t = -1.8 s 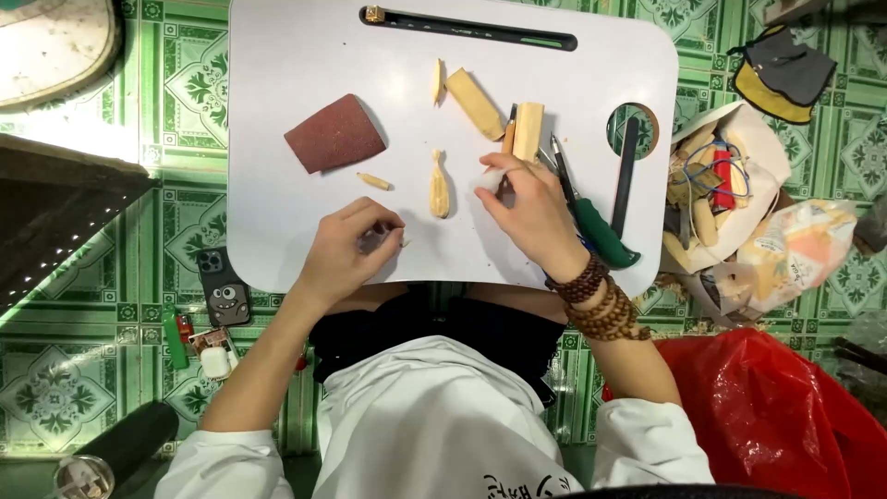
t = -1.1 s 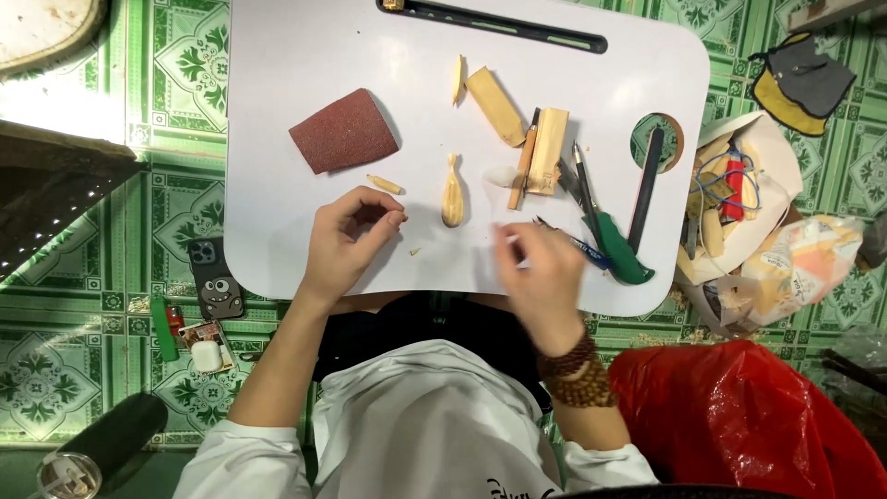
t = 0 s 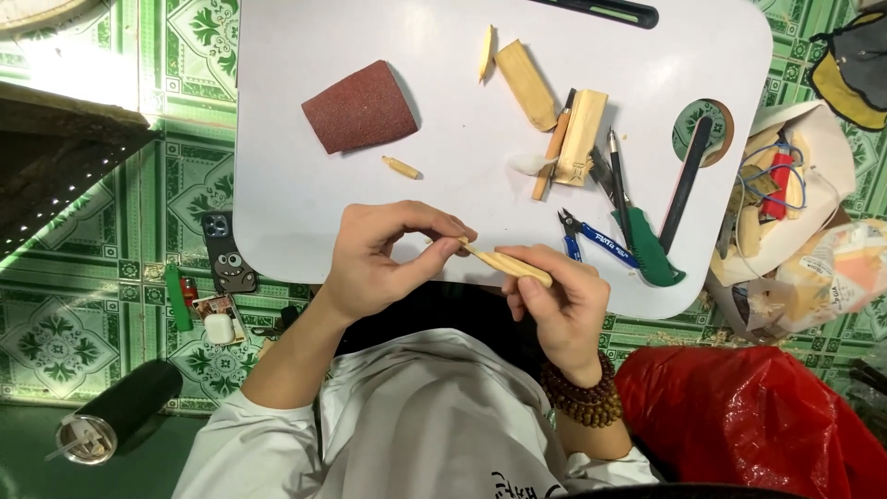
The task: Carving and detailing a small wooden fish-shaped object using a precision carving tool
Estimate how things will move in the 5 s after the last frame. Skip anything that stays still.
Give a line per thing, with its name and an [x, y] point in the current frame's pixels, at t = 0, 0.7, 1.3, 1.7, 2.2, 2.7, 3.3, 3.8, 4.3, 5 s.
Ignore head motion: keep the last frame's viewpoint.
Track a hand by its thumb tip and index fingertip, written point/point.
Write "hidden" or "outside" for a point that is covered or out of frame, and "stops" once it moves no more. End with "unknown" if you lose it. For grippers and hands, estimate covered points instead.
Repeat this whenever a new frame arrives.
carved wooden fish body: [513, 265] [566, 274] [575, 272] [572, 273] [568, 272] [554, 283] [542, 282] [539, 278] [532, 280] [531, 284]
tiny wooden fin piece: [463, 241] [505, 226] [528, 230] [533, 234] [535, 232] [531, 242] [529, 253] [521, 242] [509, 244] [509, 251]
left hand: [455, 241]/[460, 235] [510, 230]/[508, 217] [528, 234]/[527, 214] [529, 235]/[534, 221] [529, 235]/[533, 222] [520, 245]/[522, 232] [520, 261]/[518, 245] [512, 250]/[510, 238] [497, 250]/[499, 238] [499, 255]/[505, 244]
right hand: [523, 275]/[501, 253] [532, 280]/[555, 242] [535, 277]/[557, 240] [530, 279]/[550, 242] [538, 285]/[553, 250] [544, 291]/[545, 258] [526, 298]/[542, 273] [514, 290]/[532, 265] [503, 291]/[523, 263] [506, 294]/[525, 265]

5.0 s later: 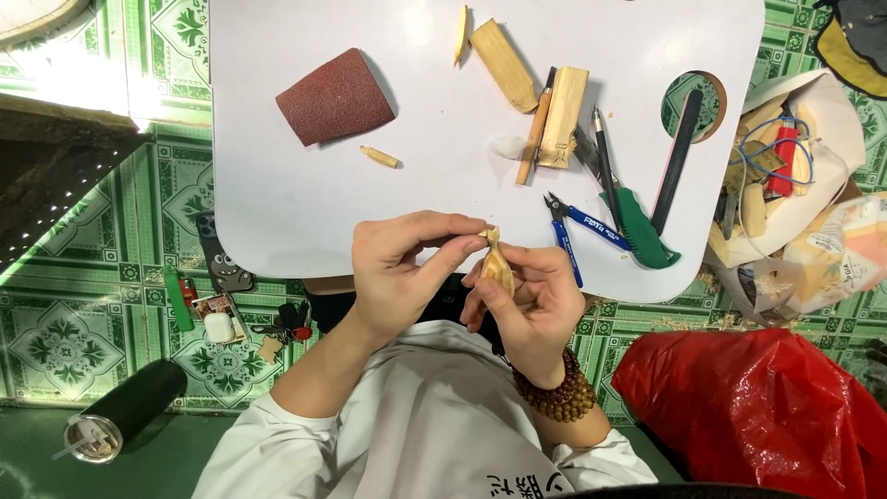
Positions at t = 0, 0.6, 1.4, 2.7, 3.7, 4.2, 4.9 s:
carved wooden fish body: [496, 265] [499, 267] [496, 266] [778, 226] outside outside [542, 230]
left hand: [476, 239]/[480, 227] [478, 244]/[481, 233] [471, 240]/[477, 230] [438, 188]/[443, 181] [438, 192]/[440, 183] [441, 190]/[443, 185] [433, 190]/[436, 180]
right hand: [488, 280]/[507, 249] [492, 280]/[507, 246] [486, 277]/[507, 244] [724, 228]/[760, 191] outside [852, 250]/[865, 203] [520, 235]/[541, 206]

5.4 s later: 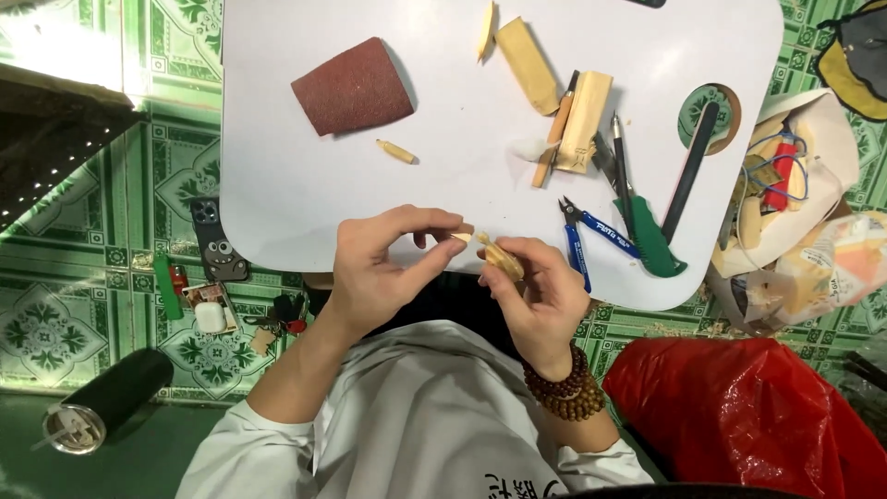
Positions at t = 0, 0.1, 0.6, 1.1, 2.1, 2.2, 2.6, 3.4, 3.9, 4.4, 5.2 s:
carved wooden fish body: [502, 259] [501, 263] [503, 273] [498, 270] [498, 244] [490, 230] [496, 219] stops
tiny wooden fin piece: [463, 237] [464, 243] [468, 259] [460, 253] [454, 267] [451, 263] [439, 235] [441, 249] [408, 220] [381, 223] [388, 226]
black precision carving knife: [621, 166] [621, 166] [621, 166] [621, 166] [621, 166] [621, 166] [621, 166] [620, 155] [557, 260] [451, 271] [432, 274]
left hand: [459, 242]/[460, 221] [461, 249]/[461, 227] [470, 261]/[470, 245] [458, 255]/[456, 244] [448, 269]/[451, 265] [447, 266]/[445, 260] [440, 237]/[439, 232] [444, 247]/[438, 245] [405, 218]/[405, 219] [370, 223]/[374, 223] [377, 211]/[370, 226]
right hand: [487, 264]/[505, 239] [486, 267]/[505, 243] [485, 276]/[502, 253] [483, 272]/[500, 252] [487, 244]/[497, 224] [484, 231]/[490, 215] [506, 227]/[520, 208] [620, 171]/[627, 166] [543, 270]/[559, 248] [452, 290]/[451, 270] [438, 289]/[430, 269]

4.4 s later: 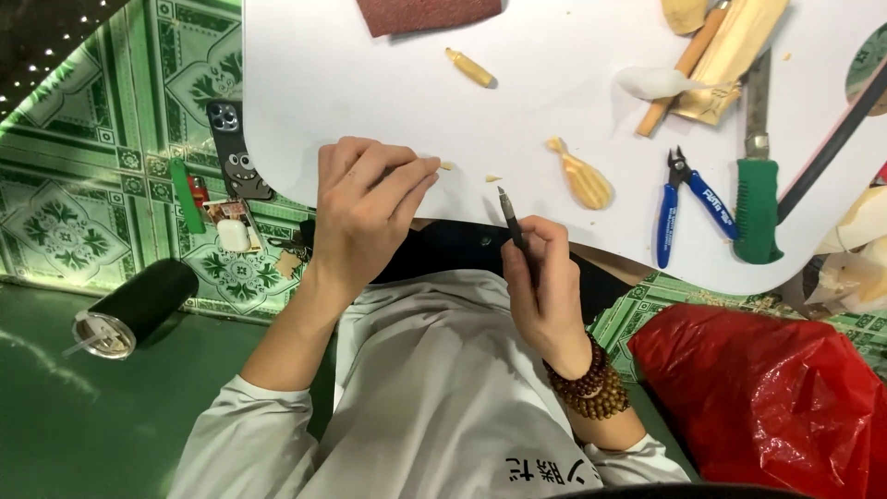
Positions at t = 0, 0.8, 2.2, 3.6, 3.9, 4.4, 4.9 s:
black precision carving knife: [514, 227] [488, 225] [466, 201] [468, 200] [466, 201] [469, 210] [482, 220]
left hand: [432, 165]/[438, 166] [440, 148]/[429, 166] [445, 166]/[447, 165] [441, 166]/[445, 167] [441, 170]/[447, 168] [443, 177]/[446, 185] [440, 192]/[449, 203]
right hand: [514, 250]/[516, 227] [496, 247]/[489, 222] [481, 235]/[474, 193] [479, 233]/[471, 194] [480, 237]/[472, 197] [481, 244]/[470, 202] [491, 252]/[483, 209]

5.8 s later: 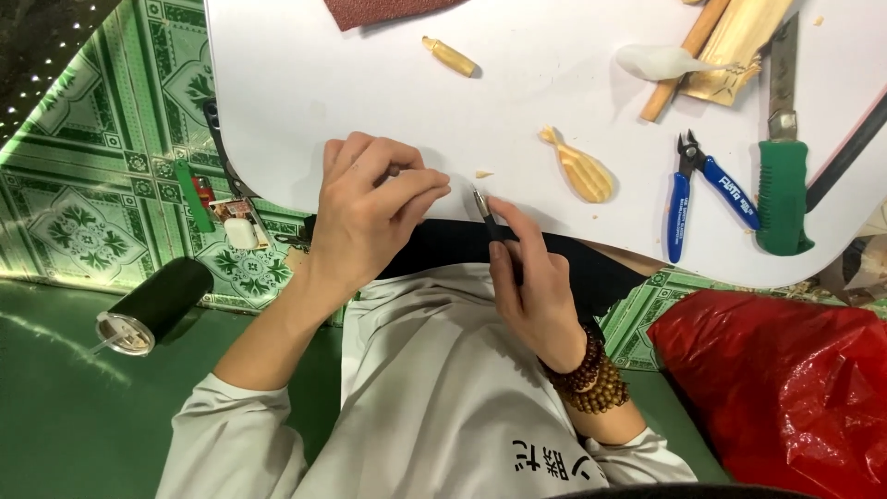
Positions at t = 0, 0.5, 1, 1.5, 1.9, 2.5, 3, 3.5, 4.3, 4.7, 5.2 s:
tiny wooden fin piece: hidden [445, 185] [436, 181] [447, 210] [457, 236] [475, 284] [507, 298] [476, 253] hidden hidden [433, 181]
black precision carving knife: [491, 225] [476, 222] [472, 221] [481, 220] [488, 221] [533, 267] [574, 303] [539, 256] [458, 220] [457, 218] [449, 212]
left hand: [441, 178]/[442, 184] [436, 184]/[435, 190] [420, 179]/[421, 185] [436, 179]/[439, 182] [437, 177]/[441, 179] [470, 280]/[473, 278] [499, 300]/[497, 283] [469, 257]/[474, 255] [422, 184]/[423, 185] [422, 179]/[422, 187] [420, 176]/[424, 186]
right hand: [500, 249]/[490, 203] [485, 250]/[470, 200] [481, 247]/[467, 198] [489, 249]/[481, 200] [495, 248]/[488, 199] [535, 288]/[513, 257] [524, 303]/[520, 278] [496, 255]/[486, 241] [462, 248]/[453, 201] [463, 243]/[453, 200] [457, 238]/[446, 197]

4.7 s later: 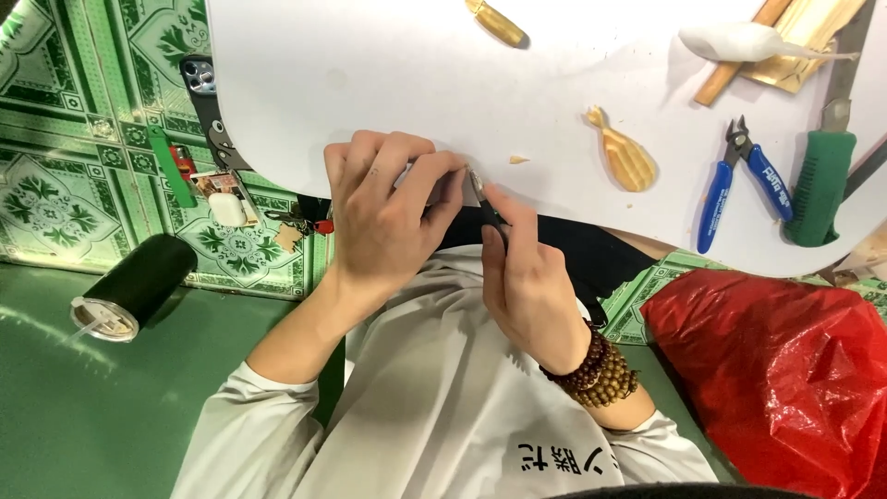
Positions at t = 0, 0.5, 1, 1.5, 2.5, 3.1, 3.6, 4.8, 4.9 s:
black precision carving knife: [486, 205] [478, 198] [481, 200] [477, 195] [470, 192] [472, 191] [475, 191] [481, 201] [480, 202]

